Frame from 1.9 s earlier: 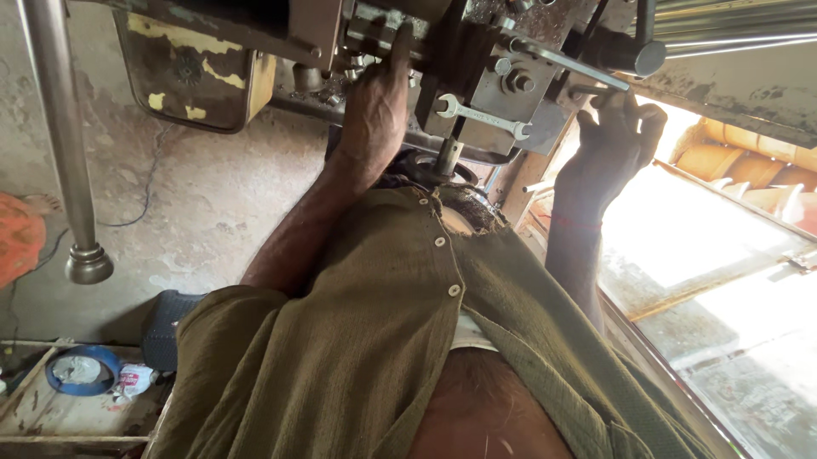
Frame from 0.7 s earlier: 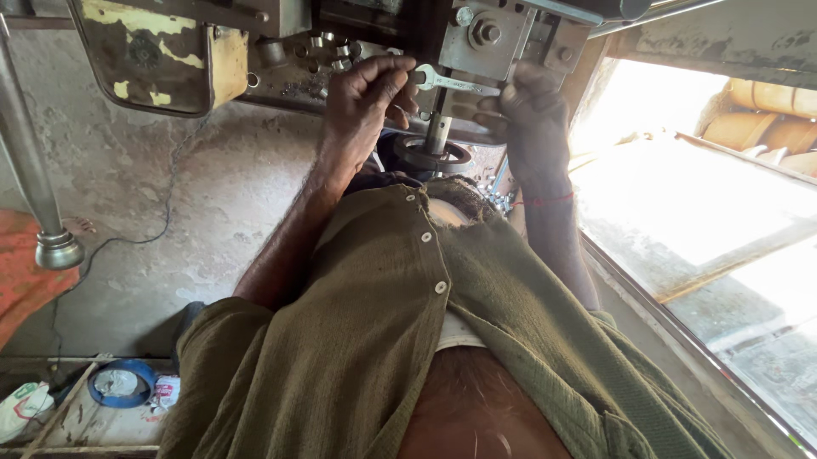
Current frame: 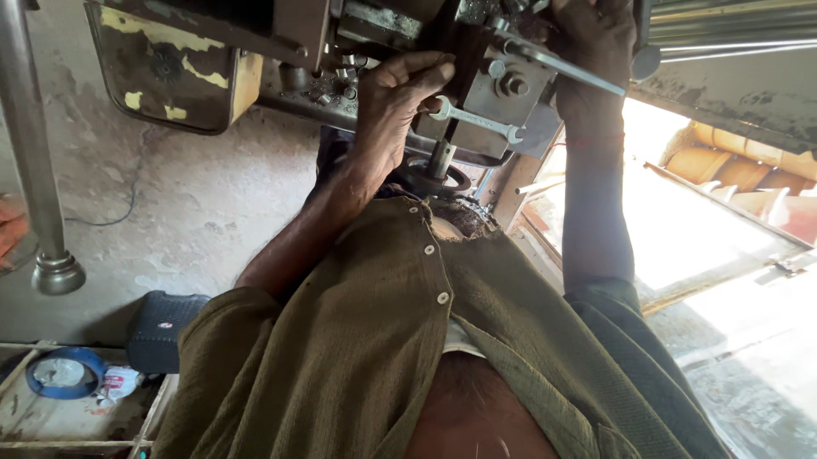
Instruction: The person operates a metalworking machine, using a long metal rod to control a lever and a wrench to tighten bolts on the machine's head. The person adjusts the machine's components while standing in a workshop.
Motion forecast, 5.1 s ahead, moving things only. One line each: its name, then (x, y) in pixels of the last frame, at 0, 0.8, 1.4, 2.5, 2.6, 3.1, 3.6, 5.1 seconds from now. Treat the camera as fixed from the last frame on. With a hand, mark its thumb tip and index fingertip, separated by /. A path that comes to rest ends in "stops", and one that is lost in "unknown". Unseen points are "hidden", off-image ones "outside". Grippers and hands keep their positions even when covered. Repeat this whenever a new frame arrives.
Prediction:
left hand: (444, 73)/(443, 60) (461, 50)/(464, 35) (460, 57)/(467, 38) (458, 60)/(466, 38) (458, 61)/(465, 38) (455, 66)/(465, 39) (458, 71)/(469, 33) (455, 109)/(470, 31)
right hand: outside (507, 4)/outside (493, 18)/outside (491, 24)/outside (490, 23)/outside (495, 17)/(490, 9) (497, 31)/(488, 21) (501, 56)/(495, 28)

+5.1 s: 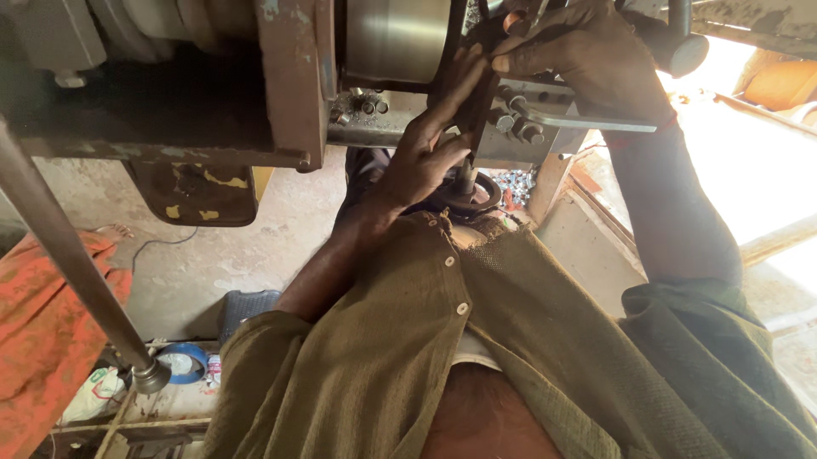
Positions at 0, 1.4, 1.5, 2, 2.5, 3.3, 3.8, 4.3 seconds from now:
L-shaped steel hex key: (587, 122) (587, 122) (587, 122) (571, 128) (523, 149) (505, 152) (534, 134) (562, 117)
left hand: (469, 143)/(474, 67) (477, 127)/(488, 52) (477, 129)/(488, 54) (476, 131)/(490, 54) (480, 126)/(493, 51) (480, 129)/(492, 54) (474, 129)/(480, 63) (475, 129)/(488, 55)
right hand: (509, 90)/(499, 65) (510, 58)/(519, 40) (531, 52)/(535, 41) (628, 128)/(632, 116) (490, 209)/(503, 200) (462, 212)/(461, 181) (408, 78)/(431, 89) (625, 72)/(627, 71)

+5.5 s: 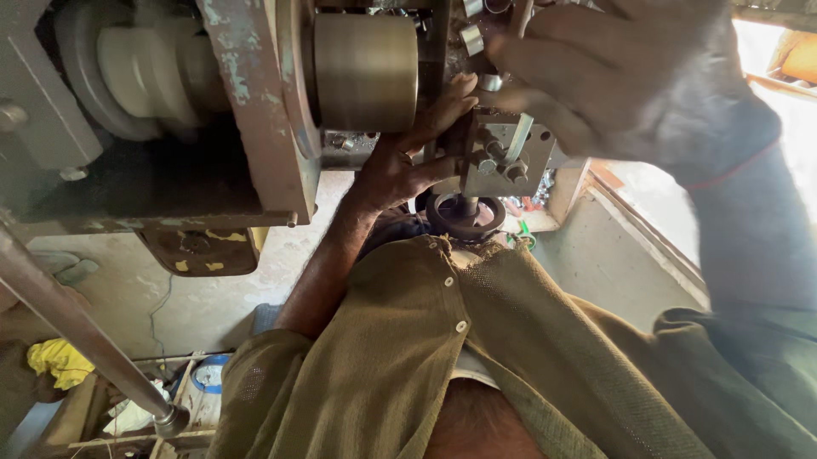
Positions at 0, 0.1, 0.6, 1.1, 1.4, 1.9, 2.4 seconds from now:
L-shaped steel hex key: (523, 128) (528, 125) (533, 131) (542, 130) (540, 137) (541, 137) (547, 145)
right hand: (505, 97)/(507, 52) (513, 127)/(520, 69) (518, 133)/(526, 73) (538, 77)/(523, 68) (507, 154)/(517, 66) (517, 149)/(559, 91) (541, 150)/(570, 99)

